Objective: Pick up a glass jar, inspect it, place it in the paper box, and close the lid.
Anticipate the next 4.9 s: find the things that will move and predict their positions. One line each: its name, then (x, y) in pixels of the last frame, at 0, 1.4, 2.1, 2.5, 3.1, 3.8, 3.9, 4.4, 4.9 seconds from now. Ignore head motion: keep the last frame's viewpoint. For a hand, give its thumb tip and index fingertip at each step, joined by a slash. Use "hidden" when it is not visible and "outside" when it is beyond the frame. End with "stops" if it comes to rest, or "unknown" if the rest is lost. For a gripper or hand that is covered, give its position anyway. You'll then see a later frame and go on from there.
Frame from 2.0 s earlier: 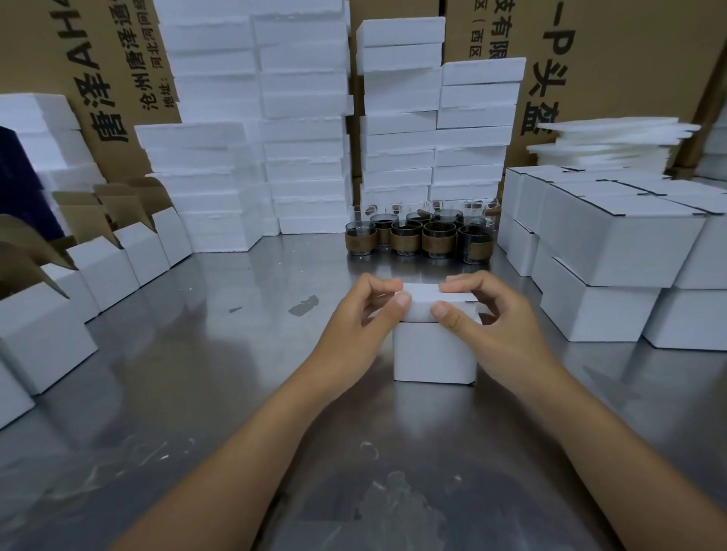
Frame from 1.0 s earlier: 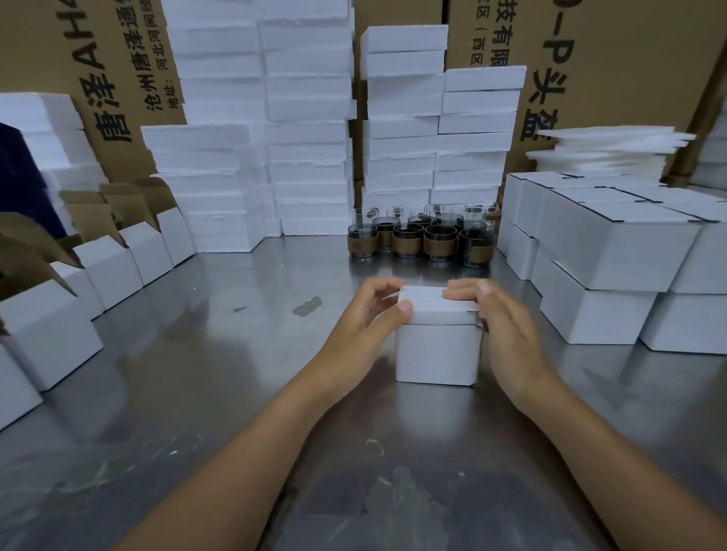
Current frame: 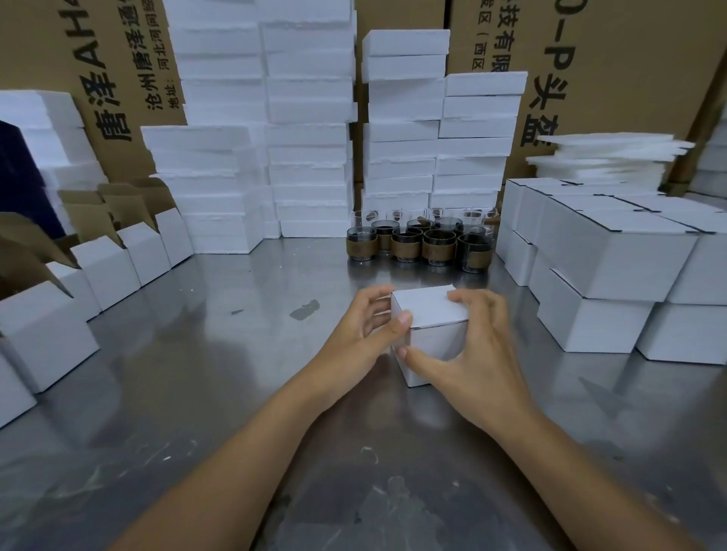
small white paper box: (432, 332) (597, 147) (597, 154) stops
small white paper box: (42, 334) (42, 334) (42, 334) (42, 334) (42, 334) (45, 321) (48, 317) (243, 289) (365, 299)
left hand: (408, 314)/(399, 285) (350, 297)/(374, 307) (366, 290)/(381, 293) (336, 303)/(350, 301) (189, 283)/(194, 271) (84, 309)/(91, 270) (90, 311)/(105, 272) (271, 283)/(288, 234) (395, 281)/(415, 229)
right hand: (399, 351)/(440, 291) (574, 147)/(628, 111) (490, 125)/(495, 96) (411, 327)/(408, 332) (433, 342)/(428, 348) (432, 340)/(427, 347) (432, 340)/(427, 347) (431, 341)/(427, 345) (382, 360)/(422, 272)

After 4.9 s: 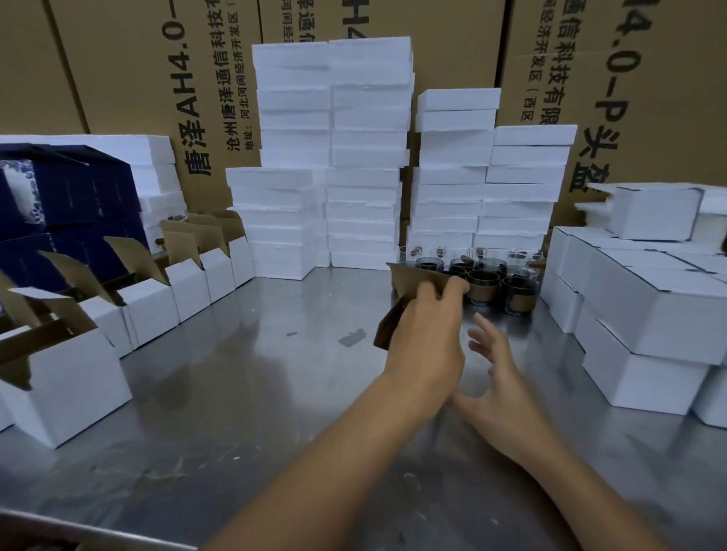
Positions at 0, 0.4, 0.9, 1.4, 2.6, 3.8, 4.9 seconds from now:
small white paper box: (413, 335) (443, 362) (436, 356) (438, 340) (438, 335) (451, 330) (451, 330)
glass jar with brown sleeve: (521, 296) (521, 296) (521, 296) (521, 296) (510, 290) (464, 358) (464, 347)
left hand: (442, 321)/(463, 275) (455, 291)/(470, 244) (444, 364)/(411, 310) (441, 352)/(416, 312) (443, 352)/(418, 311) (458, 361)/(467, 345) (428, 329)/(458, 339)
right hand: (425, 394)/(467, 314) (426, 379)/(456, 317) (438, 378)/(462, 316) (508, 321)/(523, 306) (486, 293)/(514, 271) (425, 368)/(468, 326) (430, 355)/(480, 323)

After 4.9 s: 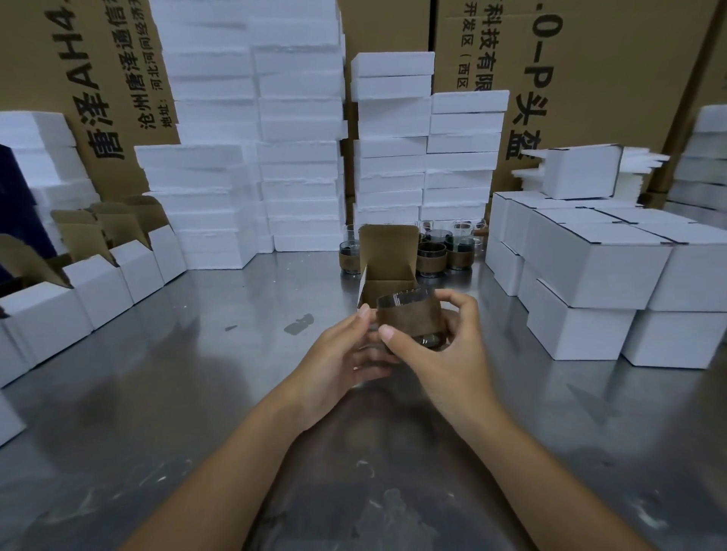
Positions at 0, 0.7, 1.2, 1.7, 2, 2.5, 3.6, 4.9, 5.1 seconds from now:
small white paper box: (384, 300) (384, 300) (384, 300) (384, 300) (384, 300) (384, 300) (386, 322) (408, 355) (405, 355)
glass jar with brown sleeve: (411, 319) (398, 333) (398, 330) (400, 330) (399, 326) (401, 333) (408, 304) (414, 295) (409, 315)
left hand: (372, 304)/(405, 312) (385, 335)/(400, 316) (390, 329)/(402, 302) (392, 350)/(400, 299) (377, 309)/(400, 296) (382, 315)/(408, 320) (370, 319)/(373, 290) (402, 344)/(390, 337) (401, 343)/(388, 338)
right hand: (376, 332)/(425, 293) (366, 355)/(405, 296) (365, 362)/(400, 294) (373, 366)/(400, 294) (372, 346)/(405, 283) (390, 310)/(391, 314) (378, 339)/(424, 273) (400, 322)/(405, 310) (399, 325)/(400, 324)

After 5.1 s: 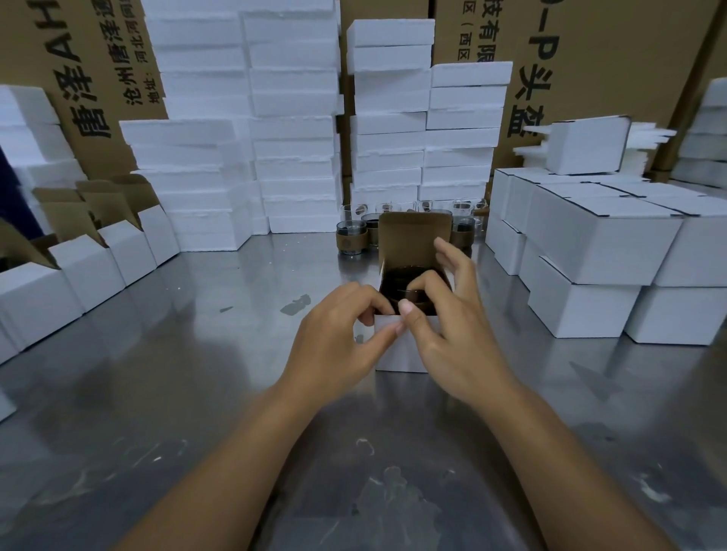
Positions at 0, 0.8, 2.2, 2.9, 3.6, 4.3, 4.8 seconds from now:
small white paper box: (407, 329) (407, 327) (399, 334) (399, 334) (397, 325) (416, 300) (581, 121)
left hand: (401, 321)/(388, 316) (378, 280)/(368, 251) (378, 291)/(382, 282) (378, 296)/(372, 304) (388, 304)/(367, 269) (342, 277)/(353, 274) (360, 294)/(366, 287)
right hand: (399, 303)/(400, 302) (429, 286)/(436, 264) (394, 290)/(407, 280) (422, 288)/(407, 286) (364, 336)/(419, 263) (393, 309)/(456, 239) (565, 102)/(643, 50)

